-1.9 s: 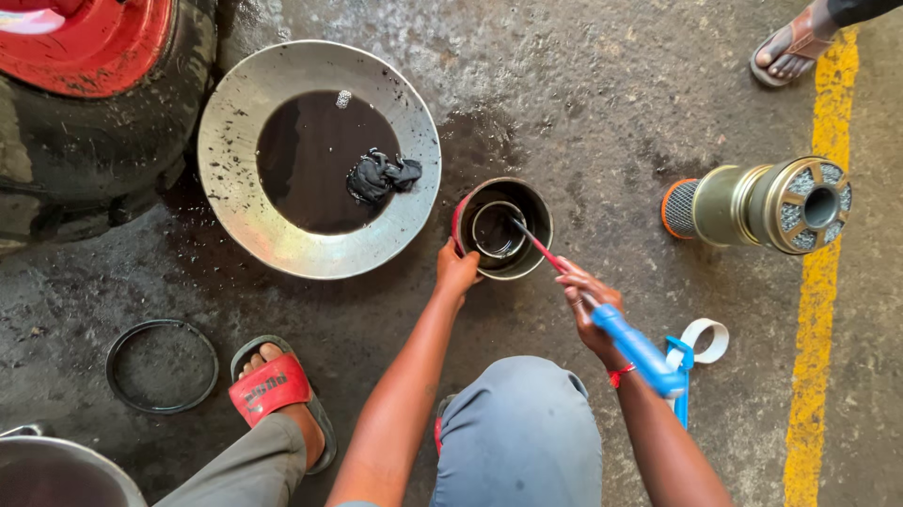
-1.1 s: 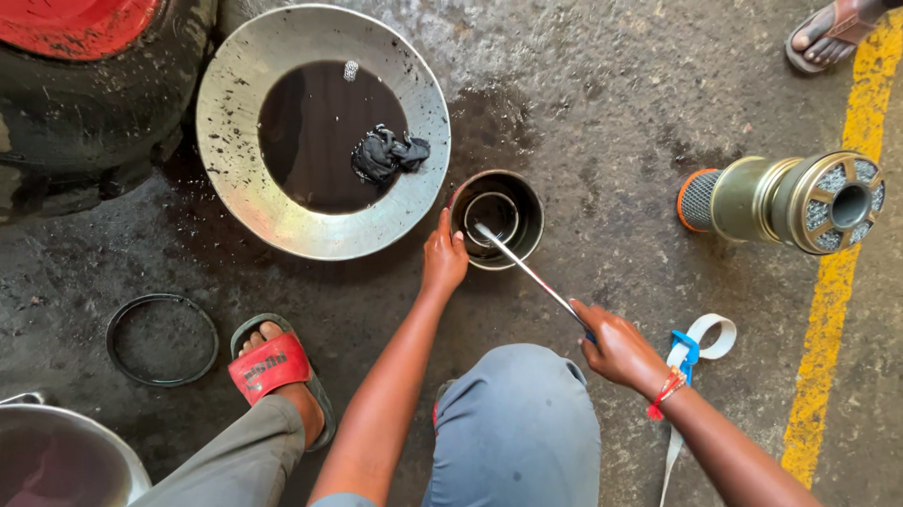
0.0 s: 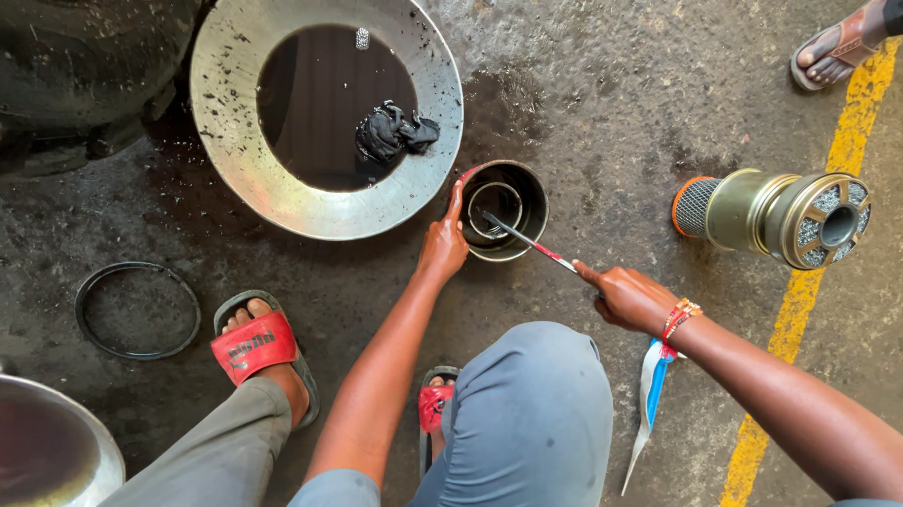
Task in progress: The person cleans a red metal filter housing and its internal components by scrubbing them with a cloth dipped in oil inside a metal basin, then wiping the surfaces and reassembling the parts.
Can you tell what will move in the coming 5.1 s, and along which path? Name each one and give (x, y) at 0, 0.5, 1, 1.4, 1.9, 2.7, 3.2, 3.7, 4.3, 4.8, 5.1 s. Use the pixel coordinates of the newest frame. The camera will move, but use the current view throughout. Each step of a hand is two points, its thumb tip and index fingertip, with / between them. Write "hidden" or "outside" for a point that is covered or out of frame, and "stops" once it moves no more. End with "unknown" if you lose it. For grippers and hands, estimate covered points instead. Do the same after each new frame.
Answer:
red metal filter housing cup: (501, 210) (501, 212) (502, 212) (497, 212) (502, 211) (502, 212) (503, 226) (504, 228) (489, 214) (493, 228) (499, 230)
long screwdriver with blue handle: (570, 266) (569, 275) (593, 243) (569, 271) (576, 269) (571, 263) (585, 217) (570, 284) (583, 252) (573, 292) (558, 303)
left hand: (458, 227)/(454, 178) (460, 229)/(452, 179) (461, 229)/(457, 181) (458, 229)/(453, 180) (457, 233)/(454, 183) (461, 235)/(456, 180) (463, 233)/(478, 187) (467, 229)/(478, 183) (471, 250)/(434, 231) (476, 264)/(439, 226) (478, 266)/(450, 220)
right hand: (605, 301)/(574, 260) (585, 314)/(573, 270) (631, 265)/(614, 241) (595, 299)/(591, 276) (602, 302)/(600, 277) (598, 292)/(589, 266) (638, 232)/(612, 222) (595, 313)/(590, 286) (618, 276)/(615, 251) (597, 321)/(600, 304) (576, 352)/(578, 313)

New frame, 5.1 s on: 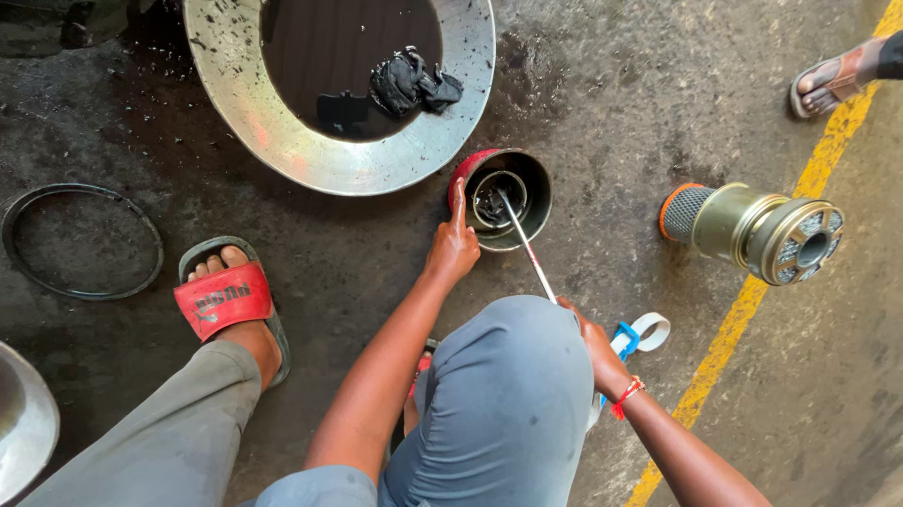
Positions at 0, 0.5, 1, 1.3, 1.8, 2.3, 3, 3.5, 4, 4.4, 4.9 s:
long screwdriver with blue handle: (545, 283) (558, 266) (553, 274) (576, 253) (581, 271) (566, 276) (550, 281) (595, 222) (590, 239) (550, 283) (559, 292)
left hand: (470, 232)/(453, 179) (471, 231)/(450, 177) (472, 234)/(458, 179) (472, 235)/(452, 181) (463, 224)/(460, 166) (460, 217)/(457, 158) (459, 214)/(456, 156) (473, 214)/(471, 156) (470, 214)/(469, 156) (469, 211)/(468, 155) (463, 211)/(459, 155)
right hand: (555, 333)/(561, 296) (577, 309)/(576, 277) (568, 321)/(568, 285) (602, 289)/(591, 254) (600, 302)/(596, 270) (583, 310)/(580, 278) (552, 323)/(558, 284) (634, 258)/(615, 227) (636, 276)/(615, 243) (563, 323)/(559, 288) (579, 325)/(567, 290)

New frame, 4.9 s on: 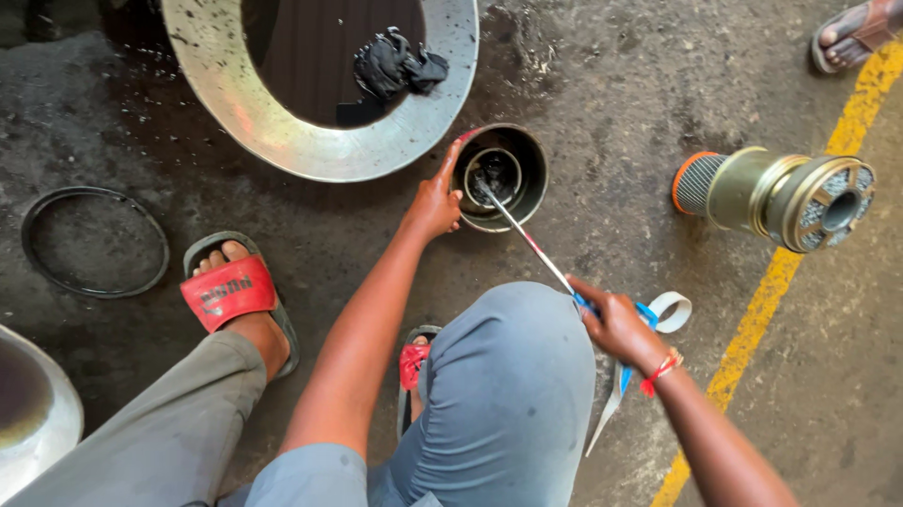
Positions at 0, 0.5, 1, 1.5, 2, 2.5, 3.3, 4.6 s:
long screwdriver with blue handle: (559, 276) (538, 256) (558, 246) (556, 247) (565, 223) (586, 205) (570, 164) (565, 259)
right hand: (579, 309)/(567, 274) (551, 299)/(551, 261) (575, 281)/(570, 247) (571, 281)/(569, 249) (603, 258)/(579, 220) (595, 222)/(589, 205) (574, 185)/(593, 177) (592, 317)/(592, 285)

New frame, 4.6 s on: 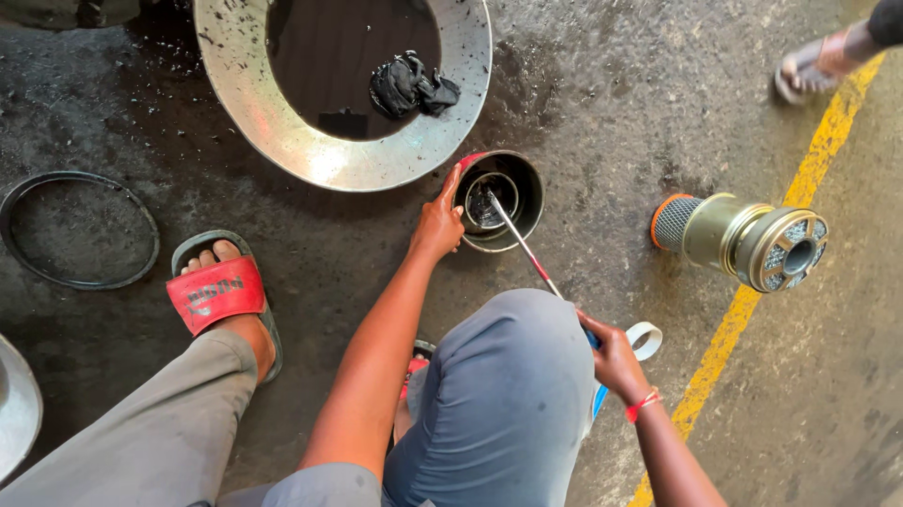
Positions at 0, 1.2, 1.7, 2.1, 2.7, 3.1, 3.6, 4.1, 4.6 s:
red metal filter housing cup: (497, 201) (492, 200) (491, 198) (489, 203) (490, 201) (485, 200) (470, 180) (409, 224) (236, 282)
long screwdriver with blue handle: (550, 284) (566, 284) (574, 286) (597, 295) (584, 197) (591, 189) (602, 304) (589, 309) (490, 428)
left hand: (460, 212)/(455, 161) (461, 211)/(454, 162) (461, 210)/(452, 162) (457, 212)/(451, 164) (454, 209)/(453, 156) (448, 209)/(444, 161) (445, 201)/(428, 184) (372, 249)/(376, 226) (195, 343)/(179, 301)
right hand: (574, 342)/(575, 311) (610, 351)/(598, 321) (614, 335)/(595, 309) (617, 340)/(610, 313) (630, 225)/(599, 196) (605, 201)/(600, 197) (636, 359)/(626, 313) (628, 357)/(613, 314) (576, 460)/(520, 415)

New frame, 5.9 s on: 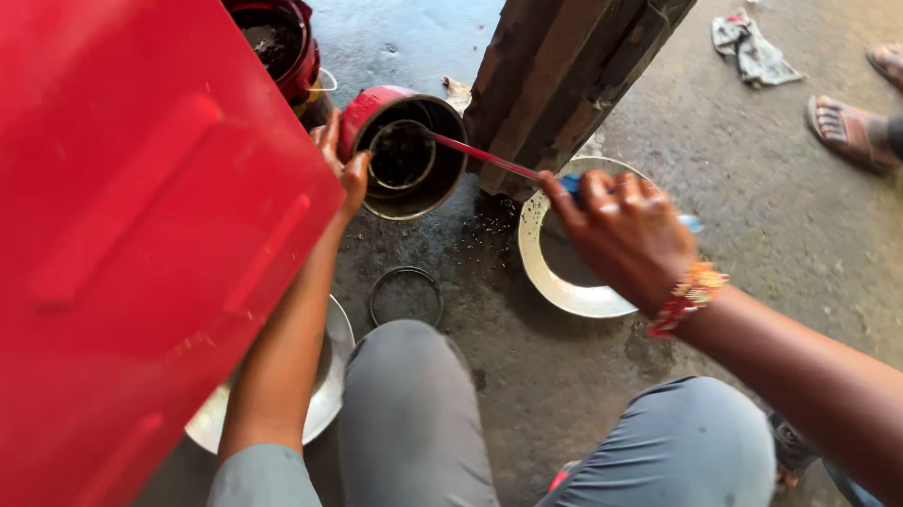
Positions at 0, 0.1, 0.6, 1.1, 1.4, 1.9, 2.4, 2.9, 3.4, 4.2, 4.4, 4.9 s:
red metal filter housing cup: (402, 151) (398, 139) (347, 81) (300, 4) (288, 4) (248, 20) (265, 43) (227, 1) outside outside outside outside
long screwdriver with blue handle: (536, 176) (516, 170) (470, 152) (419, 91) (419, 80) (384, 75) (412, 68) (408, 56) (410, 62) (358, 57) (351, 55) (364, 47)
left hand: (365, 155)/(333, 110) (361, 139)/(323, 92) (331, 95)/(288, 51) (283, 14)/outside (269, 28)/(217, 7) (236, 38)/(183, 49) (212, 25)/(201, 39) (182, 4)/(179, 11) outside outside outside outside
right hand: (586, 216)/(546, 168) (561, 214)/(530, 165) (484, 183)/(466, 152) (442, 131)/(426, 93) (443, 118)/(426, 83) (419, 113)/(395, 78) (443, 104)/(423, 71) (439, 98)/(422, 58) (439, 107)/(424, 67) (382, 94)/(366, 58) (379, 99)/(361, 57) (385, 84)/(375, 56)

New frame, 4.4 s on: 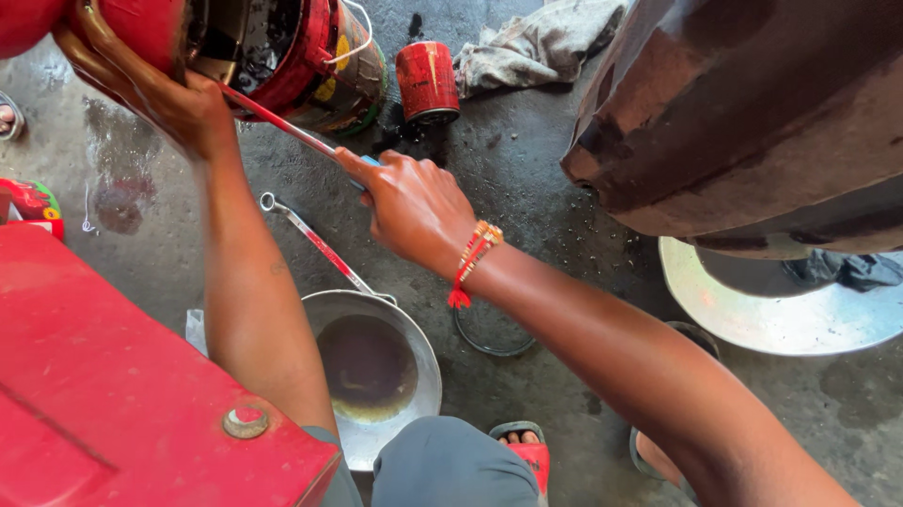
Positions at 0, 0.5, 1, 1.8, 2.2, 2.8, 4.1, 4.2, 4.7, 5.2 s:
red metal filter housing cup: (162, 35) (156, 7) (169, 2) (183, 8) (177, 13) (187, 25) (223, 11) (230, 5) (270, 30) (274, 14)
long screwdriver with blue handle: (322, 148) (340, 128) (336, 127) (371, 110) (371, 140) (376, 144) (445, 167) (454, 167) (448, 166) (464, 266)
left hand: (179, 33)/outside (149, 41)/(53, 9) (157, 35)/(79, 2) (175, 31)/outside (175, 44)/outside (180, 61)/(119, 7) (268, 67)/(159, 17) (255, 72)/(162, 25) (291, 92)/(227, 59) (291, 95)/(240, 46)
right hand: (372, 201)/(339, 145) (380, 175)/(361, 134) (381, 179)/(356, 129) (418, 175)/(388, 107) (412, 201)/(393, 146) (431, 212)/(402, 151) (474, 220)/(464, 173) (481, 221)/(472, 172) (479, 224)/(469, 179) (484, 307)/(478, 277)

